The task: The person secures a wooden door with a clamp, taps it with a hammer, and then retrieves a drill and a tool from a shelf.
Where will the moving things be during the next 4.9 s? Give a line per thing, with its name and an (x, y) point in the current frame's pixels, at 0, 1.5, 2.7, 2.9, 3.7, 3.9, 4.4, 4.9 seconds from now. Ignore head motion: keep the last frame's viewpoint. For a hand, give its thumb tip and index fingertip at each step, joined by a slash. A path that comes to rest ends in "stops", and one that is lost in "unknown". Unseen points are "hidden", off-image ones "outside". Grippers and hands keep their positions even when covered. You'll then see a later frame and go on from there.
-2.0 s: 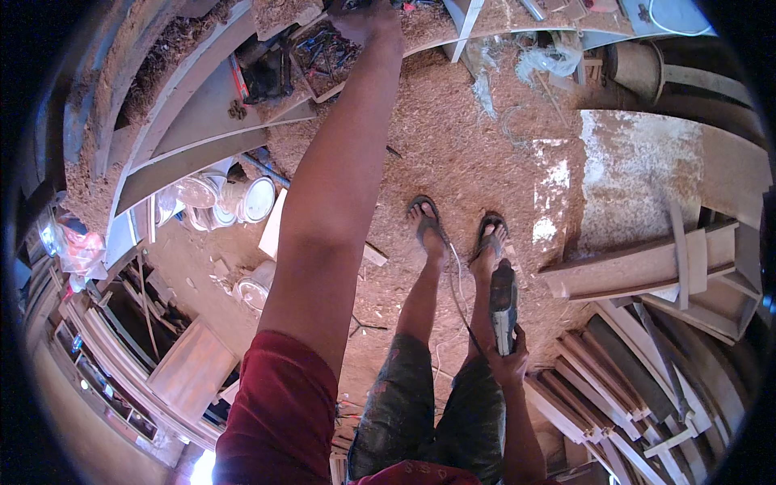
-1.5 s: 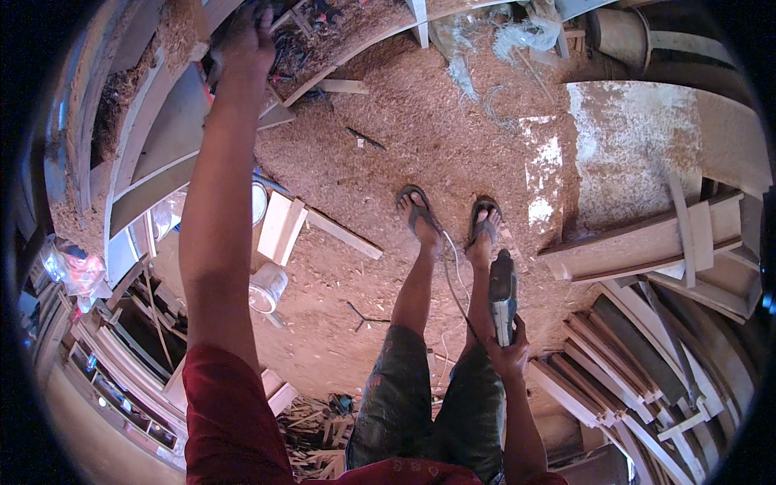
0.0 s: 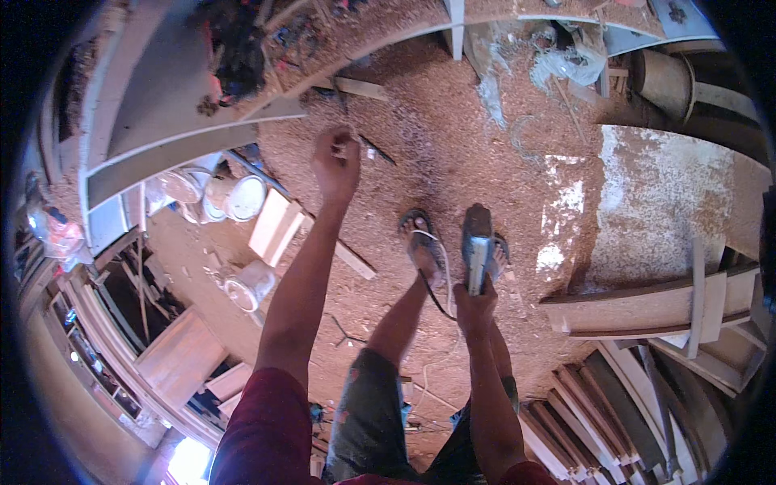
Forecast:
corded electric drill: (478, 246) (503, 123) (493, 129) stops
long thin black file: hidden (313, 47) (277, 45) (277, 45) (277, 45) (277, 45) (262, 103) (261, 66)
left hand: (347, 136)/(340, 129) (340, 62)/(324, 51) outside outside outside (233, 48)/(221, 34) (261, 63)/(237, 30) (278, 66)/(272, 71)
right hand: (463, 285)/(472, 277) (506, 169)/(516, 144) outside unknown

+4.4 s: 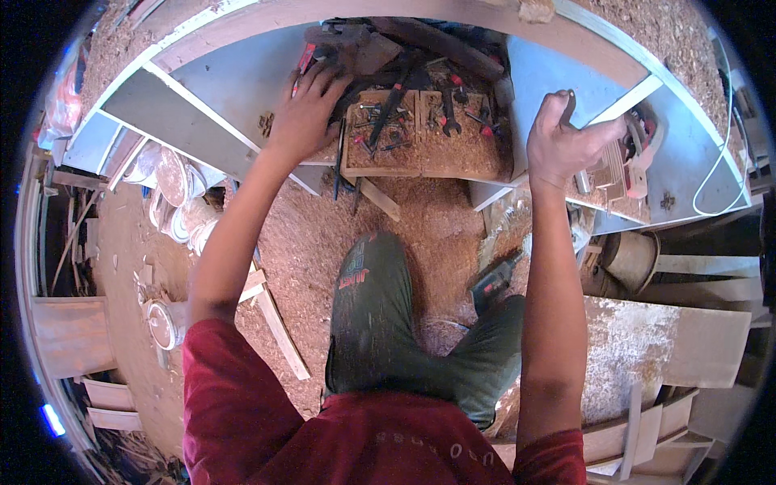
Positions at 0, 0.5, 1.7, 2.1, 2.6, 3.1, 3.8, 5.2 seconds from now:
long thin black file: (338, 164) (351, 128) (478, 134) stops
black file with red band: (390, 107) (390, 107) (390, 107) (375, 86) (415, 103) stops
brown sandpaper piece: (367, 52) (367, 52) (367, 52) (367, 52) (367, 52) (367, 52) (357, 71) hidden
left hand: (335, 122)/(344, 76) (350, 137)/(340, 137) (349, 125)/(338, 117) (357, 116)/(347, 117) (362, 124)/(356, 92) (337, 90)/(347, 48) (336, 63)/(361, 56) (383, 15)/(392, 16)

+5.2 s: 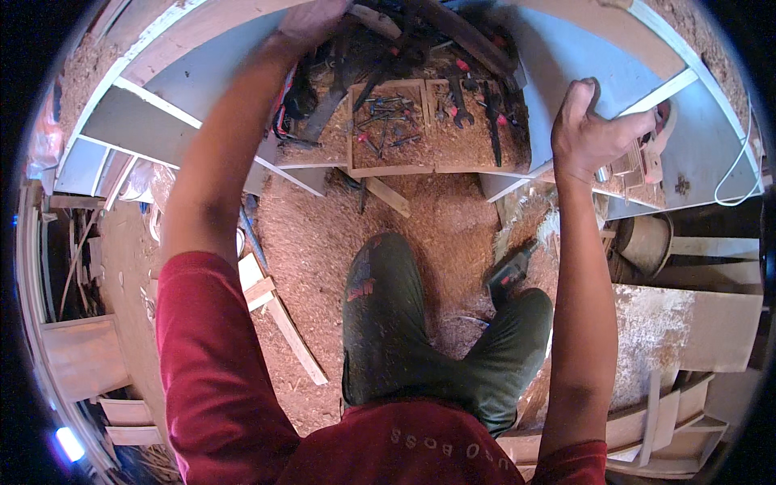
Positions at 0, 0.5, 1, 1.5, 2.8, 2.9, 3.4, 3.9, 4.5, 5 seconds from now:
black file with red band: (376, 75) (375, 52) (373, 31) (372, 12) (314, 72) stops
left hand: (381, 2)/(389, 2) (406, 64)/(396, 47) (387, 32)/(390, 16) (334, 10)/outside (394, 93)/(389, 89) (394, 95)/(391, 88) (392, 95)/(390, 93) (388, 95)/(389, 87) (425, 49)/(423, 31) (457, 32)/(456, 20)
right hand: (586, 79)/(638, 94) (580, 75)/(634, 89) (578, 76)/(633, 88) (579, 76)/(630, 89) (585, 86)/(630, 97) (585, 83)/(631, 95) (581, 84)/(627, 94) (576, 85)/(623, 89) (576, 85)/(623, 93) (574, 86)/(620, 87)

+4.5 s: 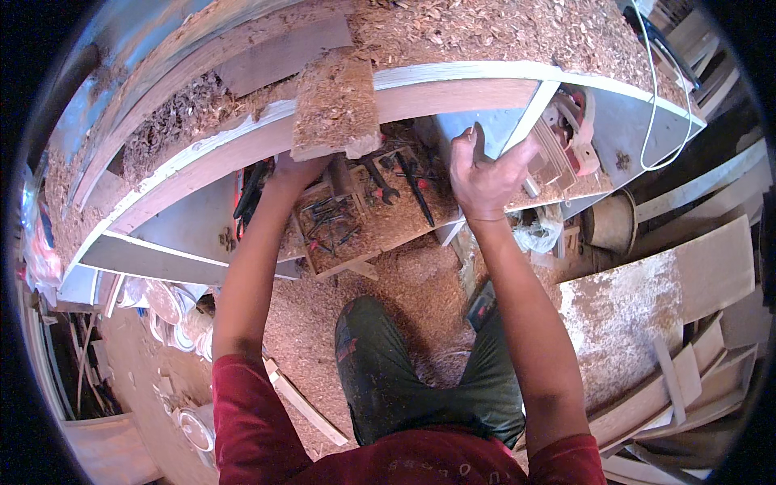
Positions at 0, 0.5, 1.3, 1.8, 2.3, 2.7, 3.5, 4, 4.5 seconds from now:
long wooden bar with metal rod: (338, 173) (338, 173) (338, 173) (338, 173) (330, 141) (329, 143) (310, 194) (293, 345) (297, 322)
left hand: (338, 136)/(332, 117) (365, 104)/(361, 92) (349, 134)/(343, 130) (351, 133)/(342, 128) (340, 167)/(314, 151) (351, 163)/(308, 132) (303, 278)/(281, 212) (324, 382)/(299, 363) (323, 352)/(298, 338)
right hand: (466, 131)/(511, 117) (464, 132)/(507, 114) (463, 129)/(506, 111) (464, 128)/(505, 112) (470, 130)/(509, 111) (466, 130)/(502, 116) (461, 126)/(498, 112) (483, 115)/(510, 116) (486, 129)/(521, 126)

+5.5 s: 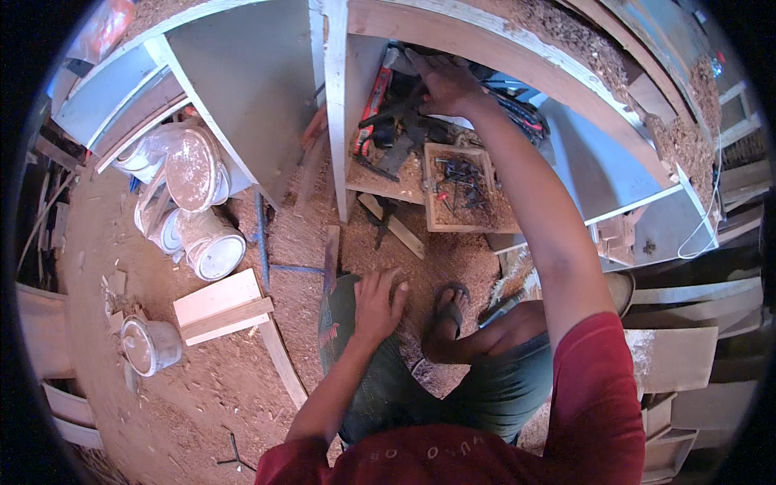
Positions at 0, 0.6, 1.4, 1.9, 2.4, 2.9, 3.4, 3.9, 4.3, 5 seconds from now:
black file with red band: (394, 112) (423, 151) (449, 238) (358, 296) (385, 336) (383, 322) (400, 309) (401, 312) stops
wooden-handled chisel: hidden (412, 105) (417, 335) (348, 291) (355, 330) (361, 325) (376, 310) (375, 311) (379, 309) (376, 315)
black tape measure: (383, 135) (383, 135) (383, 135) (383, 135) (383, 135) (383, 135) (383, 135) (477, 95) (458, 78) (447, 96)
brown sandpaper piece: hidden hidden (429, 150) (429, 150) (440, 128) (428, 241) hidden hidden hidden hidden
left hand: (403, 287)/(396, 269) (357, 253)/(365, 245) (358, 282)/(416, 288) (365, 314)/(384, 315) (337, 313)/(346, 318) (347, 299)/(353, 305) (362, 285)/(369, 291) (365, 289)/(374, 290) (363, 288)/(377, 289) (352, 292)/(372, 290)
right hand: (420, 101)/(408, 45) (461, 110)/(422, 76) (423, 331)/(406, 333) (415, 347)/(389, 336) (450, 147)/(452, 137) (448, 245)/(446, 234) (461, 195)/(461, 168) (467, 115)/(474, 82) (454, 95)/(448, 69) (389, 155)/(381, 123)

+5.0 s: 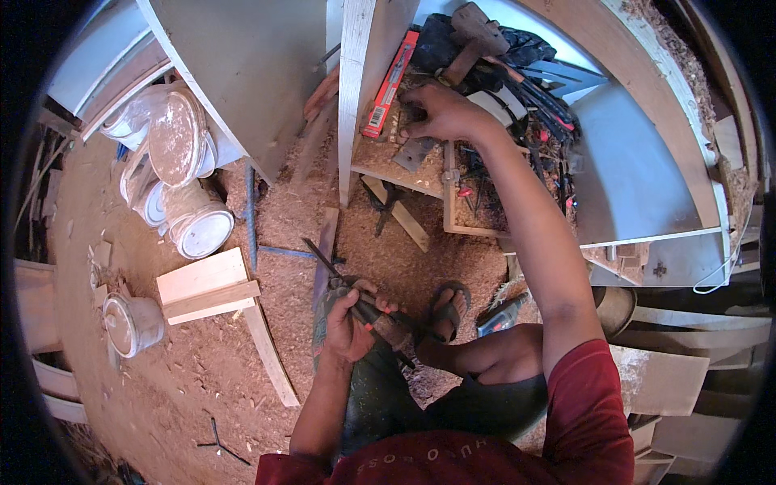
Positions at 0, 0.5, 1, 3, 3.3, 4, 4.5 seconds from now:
slotted metal planer blade: hidden hidden (408, 106) (427, 74) (436, 69) hidden hidden
right hand: (408, 135)/(402, 98) (403, 125)/(414, 105) (411, 97)/(417, 87) (443, 101)/(449, 94) (447, 94)/(456, 91) (424, 114)/(419, 98) (436, 114)/(425, 104)

